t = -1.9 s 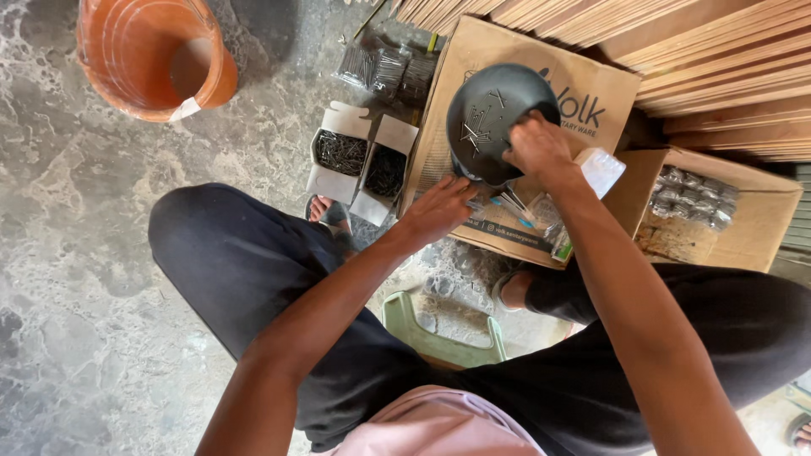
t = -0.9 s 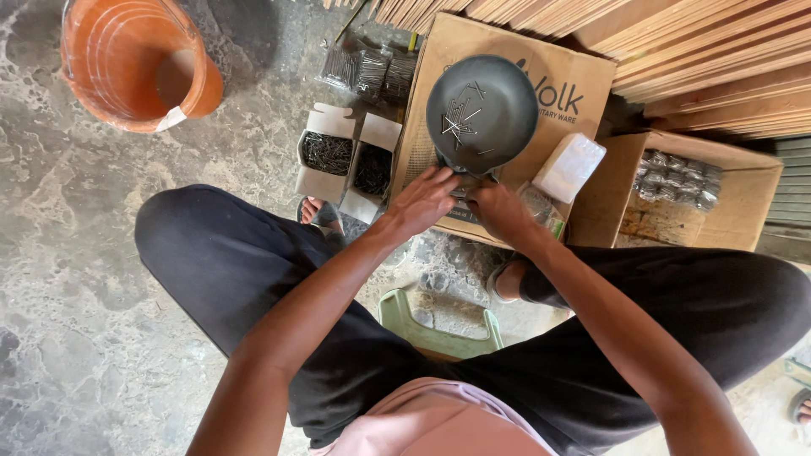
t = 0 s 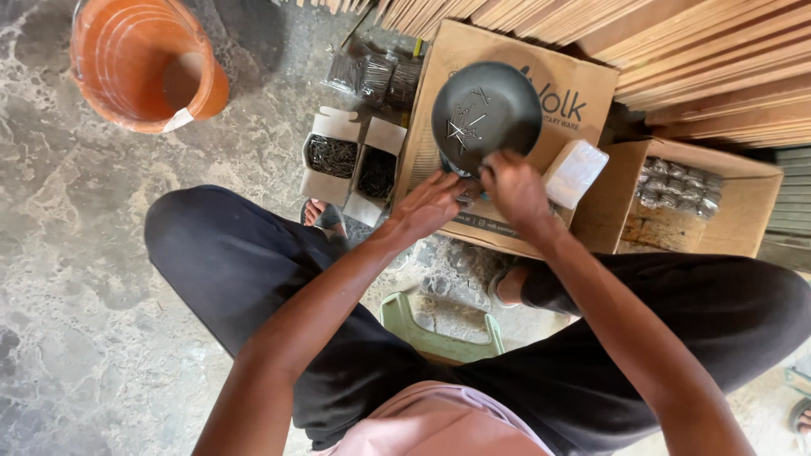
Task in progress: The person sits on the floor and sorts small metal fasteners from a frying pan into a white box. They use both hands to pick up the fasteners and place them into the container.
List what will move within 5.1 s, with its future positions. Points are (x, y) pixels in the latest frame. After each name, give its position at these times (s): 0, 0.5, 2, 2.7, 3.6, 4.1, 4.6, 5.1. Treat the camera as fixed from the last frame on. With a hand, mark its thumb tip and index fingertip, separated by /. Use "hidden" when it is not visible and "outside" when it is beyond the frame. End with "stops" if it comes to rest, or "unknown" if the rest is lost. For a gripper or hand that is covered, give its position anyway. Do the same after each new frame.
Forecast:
right hand: (481, 171)/(486, 167) (471, 153)/(484, 145) (466, 210)/(468, 204) (468, 207)/(468, 201) (475, 143)/(477, 135) (480, 154)/(487, 145) (468, 213)/(476, 211) (463, 205)/(465, 196)

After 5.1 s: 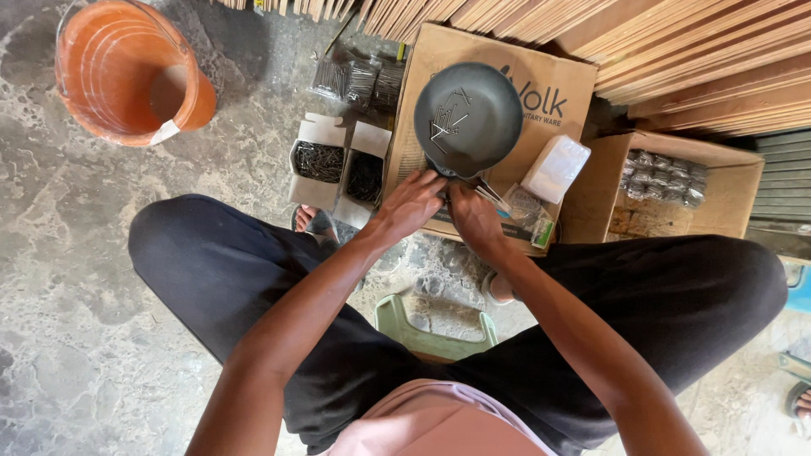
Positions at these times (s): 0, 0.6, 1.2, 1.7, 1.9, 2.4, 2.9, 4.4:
small bunch of metal nails: hidden hidden (438, 129) (444, 135) (448, 135) (461, 160) (453, 200) hidden
right hand: (451, 205)/(453, 196) (446, 156)/(449, 151) (450, 148)/(453, 131) (452, 150)/(457, 136) (458, 149)/(464, 140) (461, 173)/(469, 165) (454, 206)/(458, 205) (456, 143)/(455, 120)

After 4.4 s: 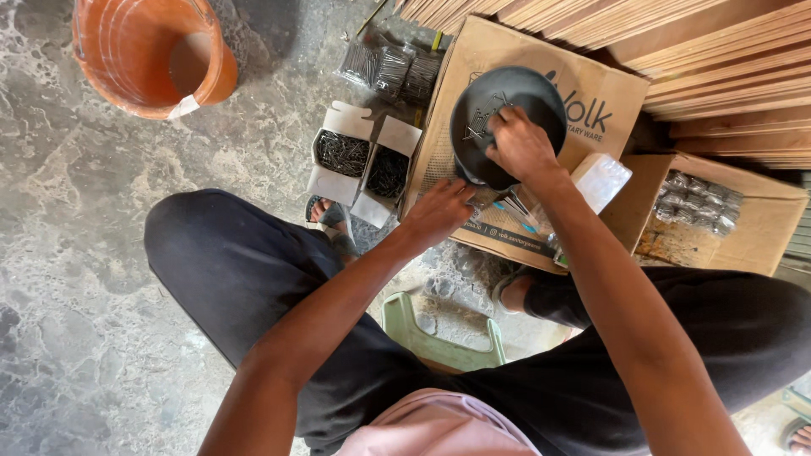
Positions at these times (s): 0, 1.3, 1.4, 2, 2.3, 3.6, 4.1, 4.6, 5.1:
small bunch of metal nails: hidden hidden hidden hidden hidden hidden (480, 134) (472, 130) (523, 148)
right hand: (491, 149)/(495, 125) (476, 225)/(479, 218) (472, 221)/(475, 215) (491, 194)/(492, 195) (506, 138)/(503, 121) (478, 137)/(484, 127) (484, 138)/(490, 131) (474, 143)/(485, 130) (515, 153)/(523, 146)

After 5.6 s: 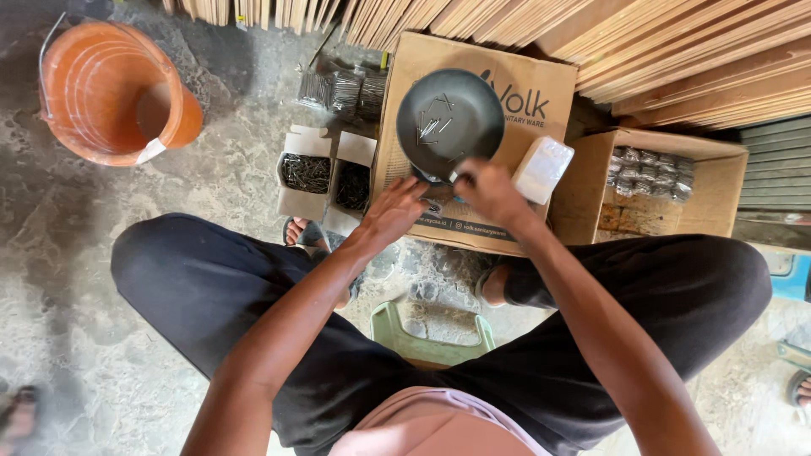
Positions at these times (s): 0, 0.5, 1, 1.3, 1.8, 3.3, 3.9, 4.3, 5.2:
small bunch of metal nails: (457, 177) (432, 197) hidden hidden hidden hidden hidden hidden hidden
right hand: (456, 186)/(454, 180) (432, 209)/(435, 199) (441, 198)/(448, 189) (453, 164)/(450, 146) (429, 153)/(435, 134) (433, 213)/(439, 210) (432, 214)/(430, 210) (429, 220)/(439, 219) (443, 136)/(452, 134)

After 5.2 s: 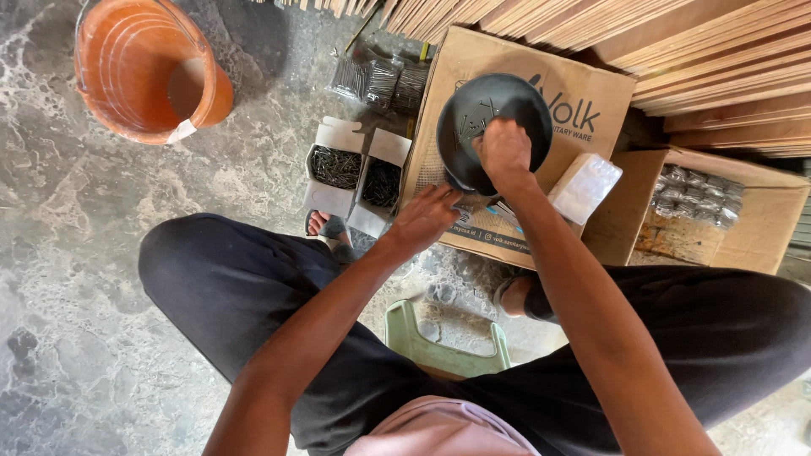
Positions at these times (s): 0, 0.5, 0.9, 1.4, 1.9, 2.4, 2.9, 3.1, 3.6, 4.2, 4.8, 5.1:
small bunch of metal nails: (479, 137) (505, 168) (485, 224) (463, 216) hidden hidden hidden hidden hidden hidden hidden hidden
small bunch of metal nails: hidden hidden hidden hidden hidden hidden hidden hidden hidden (480, 158) (485, 156) (477, 221)
right hand: (483, 142)/(493, 140) (496, 175)/(501, 166) (476, 230)/(487, 234) (458, 223)/(461, 219) (496, 198)/(497, 196) (505, 155)/(514, 158) (463, 143)/(481, 145) (470, 144)/(480, 144) (469, 147)/(482, 145) (477, 170)/(478, 150) (475, 169)/(486, 157) (471, 232)/(469, 226)

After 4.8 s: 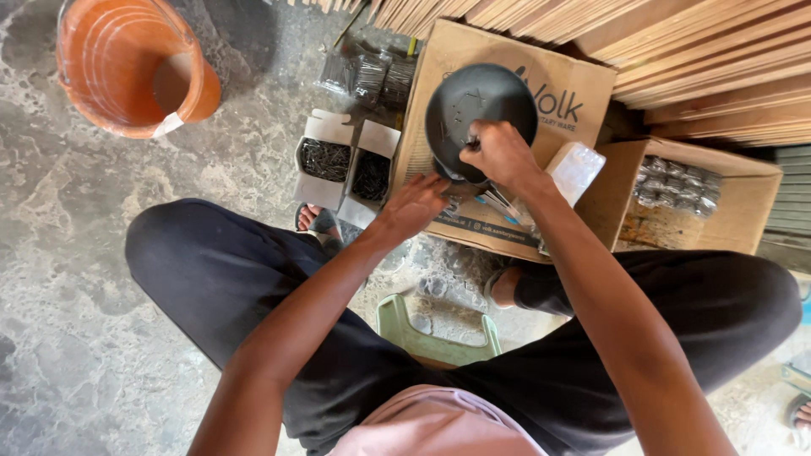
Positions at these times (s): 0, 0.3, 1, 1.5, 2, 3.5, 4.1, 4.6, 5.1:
small bunch of metal nails: (471, 144) (465, 207) (449, 203) hidden hidden hidden hidden hidden hidden
right hand: (463, 157)/(473, 146) (459, 219)/(458, 213) (452, 215)/(455, 208) (468, 178)/(466, 169) (450, 134)/(465, 132) (447, 211)/(452, 208) (450, 147)/(452, 139) (451, 131)/(460, 129) (451, 129)/(462, 128)

